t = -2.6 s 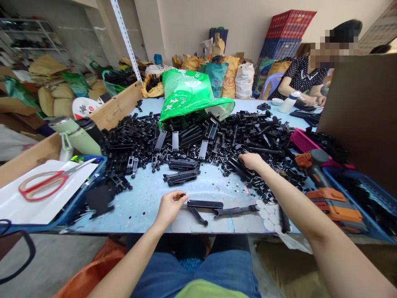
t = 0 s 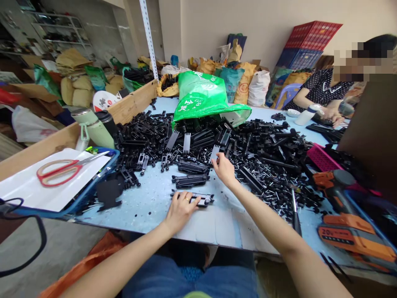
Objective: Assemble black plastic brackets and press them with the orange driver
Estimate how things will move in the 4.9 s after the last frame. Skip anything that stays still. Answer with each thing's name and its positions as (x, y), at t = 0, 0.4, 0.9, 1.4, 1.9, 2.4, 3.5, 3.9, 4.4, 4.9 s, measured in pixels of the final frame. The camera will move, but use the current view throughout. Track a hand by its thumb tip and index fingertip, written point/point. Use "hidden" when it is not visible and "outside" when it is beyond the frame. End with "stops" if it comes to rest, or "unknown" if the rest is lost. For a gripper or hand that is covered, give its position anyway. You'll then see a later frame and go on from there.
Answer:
black plastic bracket: (194, 199) (188, 185) stops
black plastic bracket body: (215, 154) (212, 153) (217, 201) (219, 183) (209, 203) (216, 211) (212, 199) (210, 192) (202, 197) (210, 208)
short black slotted link: hidden (166, 158) (168, 173) (194, 200) (194, 199) (195, 194) (200, 200) (202, 208) (205, 217) (207, 225)
left hand: (199, 205)/(202, 194) (169, 159)/(164, 156) (170, 169)/(170, 167) (200, 201)/(194, 194) (196, 203)/(198, 190) (192, 197)/(195, 184) (197, 203)/(201, 191) (198, 196)/(201, 183) (193, 200)/(195, 187) (207, 210)/(213, 205)
right hand: (210, 160)/(214, 157) (214, 156)/(217, 153) (225, 197)/(222, 189) (217, 181)/(216, 175) (210, 201)/(204, 186) (213, 205)/(207, 191) (210, 205)/(203, 186) (207, 199)/(205, 180) (201, 205)/(200, 186) (245, 150)/(249, 145)

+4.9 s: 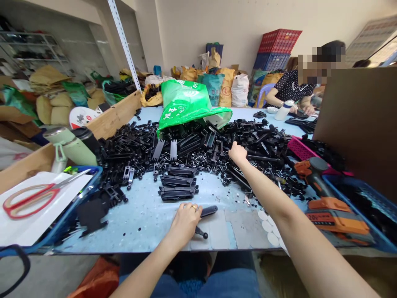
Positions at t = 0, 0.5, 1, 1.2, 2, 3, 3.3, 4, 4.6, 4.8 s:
black plastic bracket body: (202, 214) (192, 218) (190, 220) (190, 222) (205, 219) (202, 219) (202, 219) (207, 216) (204, 232) (200, 288)
short black slotted link: (200, 232) (192, 239) (194, 238) (195, 238) (198, 236) (194, 232) (194, 231) hidden hidden hidden
long black forked arm: hidden (231, 159) (219, 228) (220, 228) (228, 226) (229, 225) (229, 225) (228, 221) (229, 234) hidden
left hand: (198, 216)/(204, 210) (199, 221)/(203, 210) (212, 227)/(208, 213) (216, 242)/(208, 215) (227, 189)/(229, 186) (188, 215)/(184, 213) (188, 214)/(185, 210) (214, 226)/(211, 205) (212, 223)/(204, 227) (193, 264)/(206, 279)
right hand: (230, 150)/(233, 145) (233, 174)/(231, 171) (221, 232)/(225, 227) (220, 232)/(225, 226) (230, 230)/(232, 225) (225, 205)/(221, 202) (225, 214)/(222, 215) (227, 226)/(236, 219) (234, 233)/(238, 232) (231, 255)/(221, 270)

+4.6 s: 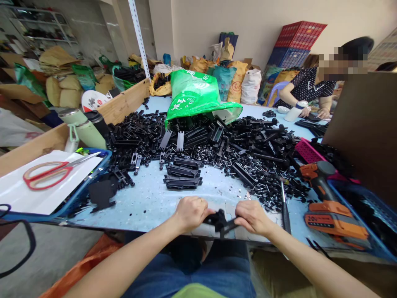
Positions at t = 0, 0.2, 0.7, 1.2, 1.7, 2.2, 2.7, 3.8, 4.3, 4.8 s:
black plastic bracket body: (210, 219) (212, 261) (184, 206) (182, 195) stops
black plastic bracket body: (244, 175) (244, 175) (239, 174) (207, 211) (206, 216) (209, 203) (206, 194) (189, 207) (186, 216) (182, 218)
short black slotted link: (136, 161) (136, 161) (136, 161) (136, 161) (135, 158) (189, 195) hidden hidden hidden hidden
long black forked arm: hidden hidden hidden hidden hidden hidden hidden (226, 152) (214, 223) (211, 223)
left hand: (215, 213)/(207, 216) (200, 244)/(209, 259) (195, 213)/(194, 200) (130, 170)/(128, 170) (144, 160)/(142, 157) (186, 192)/(190, 188) (194, 202)/(197, 187) (189, 208)/(197, 200) (208, 230)/(205, 210) (202, 229)/(199, 214)
right hand: (236, 224)/(239, 224) (235, 241)/(223, 253) (230, 175)/(236, 166) (213, 215)/(215, 202) (201, 223)/(197, 209) (205, 193)/(201, 184) (205, 200)/(201, 183) (222, 152)/(221, 156) (217, 228)/(221, 222) (216, 227)/(219, 221)

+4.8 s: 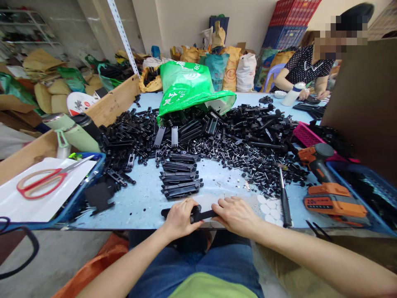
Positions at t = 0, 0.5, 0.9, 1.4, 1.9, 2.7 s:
black plastic bracket body: (181, 212) (194, 207) stops
long black forked arm: (210, 214) (219, 212) (223, 211) stops
left hand: (200, 221)/(197, 206) (157, 164)/(156, 158) (146, 160)/(147, 159) (216, 159)/(214, 155) (220, 157)/(220, 157) (175, 203)/(175, 203)
right hand: (214, 217)/(217, 212) (222, 217)/(223, 210) (225, 202)/(223, 193) (230, 166)/(228, 164) (233, 168)/(230, 166) (219, 193)/(216, 192)

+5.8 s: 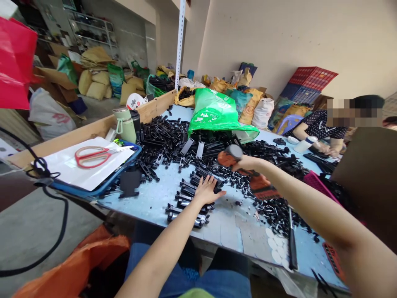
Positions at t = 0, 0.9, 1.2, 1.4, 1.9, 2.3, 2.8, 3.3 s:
orange cordless driver: hidden (215, 165) (207, 168) (205, 171) (202, 183) (194, 193) (243, 172) (246, 177)
left hand: (224, 193)/(217, 180) (226, 195)/(215, 180) (215, 215)/(204, 192) (215, 217)/(205, 193) (215, 218)/(205, 193) (215, 218)/(206, 193) (209, 187)/(209, 177) (208, 186)/(209, 176)

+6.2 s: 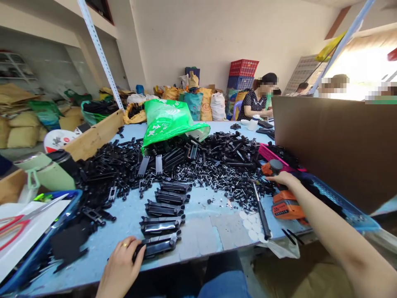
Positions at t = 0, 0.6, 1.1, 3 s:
left hand: (146, 246)/(144, 239) (126, 253)/(123, 241) (121, 287)/(118, 284) unknown

